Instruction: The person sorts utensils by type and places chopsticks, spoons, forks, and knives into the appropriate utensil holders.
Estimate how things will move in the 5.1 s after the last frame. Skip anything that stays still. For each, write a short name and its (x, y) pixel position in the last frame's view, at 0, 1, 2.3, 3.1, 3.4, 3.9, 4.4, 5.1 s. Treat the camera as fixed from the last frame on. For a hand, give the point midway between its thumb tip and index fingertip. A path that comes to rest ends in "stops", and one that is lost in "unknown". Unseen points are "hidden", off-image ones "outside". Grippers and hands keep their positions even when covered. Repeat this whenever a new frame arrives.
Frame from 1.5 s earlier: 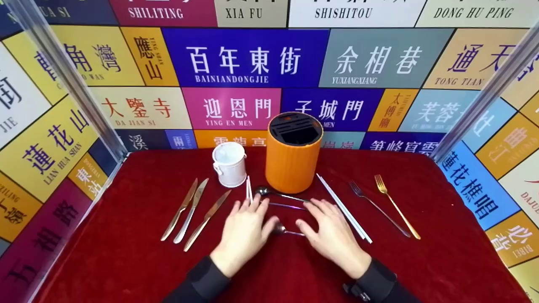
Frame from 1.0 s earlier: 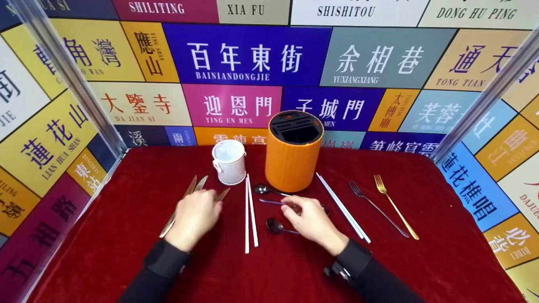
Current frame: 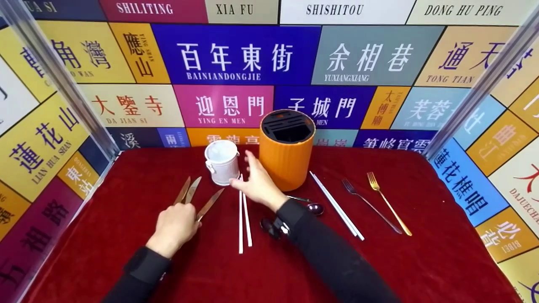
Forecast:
copper-gold table knife: (200, 215) (203, 212) (185, 196) (189, 122) (203, 119) (219, 131) (227, 137) (230, 141)
left hand: (201, 218) (201, 219) (189, 204) (198, 132) (210, 123) (225, 137) (231, 145) (229, 146)
right hand: (244, 162) (230, 156) stops

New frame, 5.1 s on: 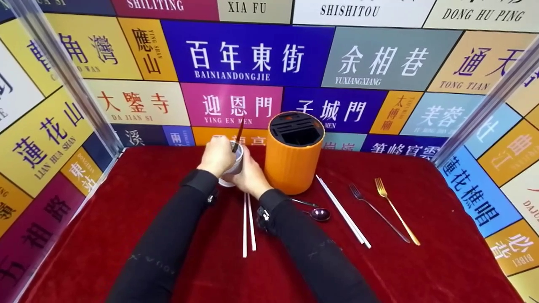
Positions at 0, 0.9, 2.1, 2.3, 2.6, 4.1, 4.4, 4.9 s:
silver table knife: (189, 213) (189, 213) (191, 208) (190, 208) (190, 208) (187, 195) (184, 181) (184, 150)
left hand: (235, 147) (218, 152) (196, 207) (195, 209) (193, 211) (188, 203) (187, 192) (190, 156)

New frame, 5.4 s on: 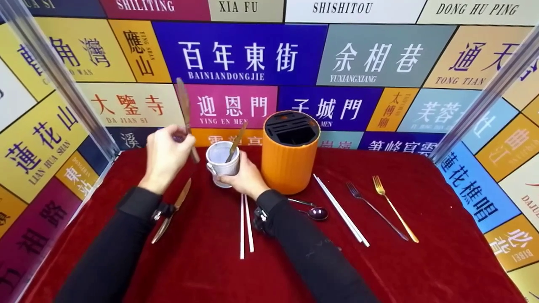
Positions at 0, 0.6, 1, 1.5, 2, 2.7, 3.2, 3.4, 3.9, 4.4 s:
silver table knife: (187, 122) (206, 119) (216, 130) (223, 135) (233, 139) stops
left hand: (195, 132) (214, 128) (223, 135) (230, 143) (234, 150) (233, 143) (216, 148) (208, 153) (191, 170) (184, 194)

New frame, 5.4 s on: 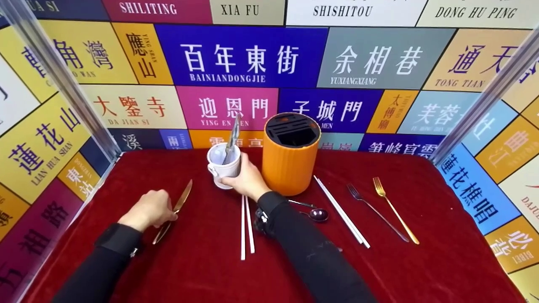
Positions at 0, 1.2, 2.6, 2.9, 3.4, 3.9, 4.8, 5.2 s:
gold table knife: (174, 211) (175, 176) (218, 134) (220, 138) (222, 143) (234, 142) stops
left hand: (180, 215) (179, 180) (224, 140) (228, 146) (227, 152) (226, 150) (236, 165) (236, 177)

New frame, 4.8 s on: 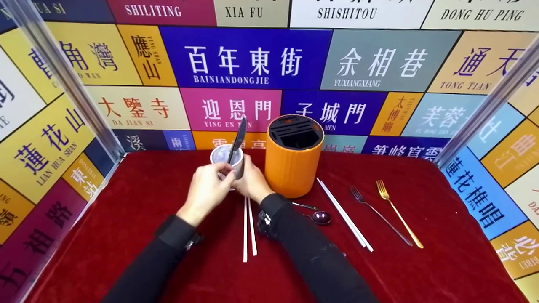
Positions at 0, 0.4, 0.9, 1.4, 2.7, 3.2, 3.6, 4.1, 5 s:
white chopstick: (245, 222) (245, 222) (245, 222) (245, 222) (245, 221) (241, 221) (236, 209) (240, 142) (275, 116)
left hand: (239, 167) (239, 178) (240, 180) (245, 194) (250, 211) (248, 212) (245, 200) (248, 143) (286, 119)
right hand: (238, 163) (238, 162) (247, 164) (276, 174) (309, 151) stops

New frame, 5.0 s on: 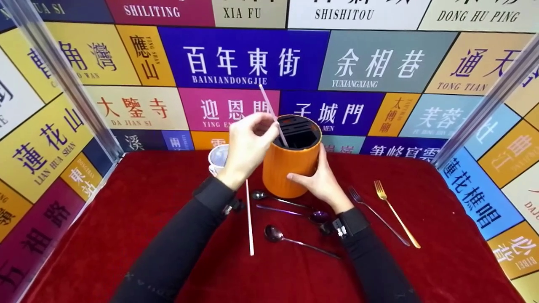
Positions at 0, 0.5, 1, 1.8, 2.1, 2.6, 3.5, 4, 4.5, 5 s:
white chopstick: (273, 116) (278, 130) (280, 133) stops
white chopstick: (249, 218) (249, 218) (249, 218) (249, 218) (249, 218) (249, 218) (250, 217) (247, 213) (246, 180) (242, 138)
left hand: (283, 119) (284, 130) (287, 139) (281, 142) (278, 146) (269, 167) (254, 209) (253, 208) (252, 176) (249, 137)

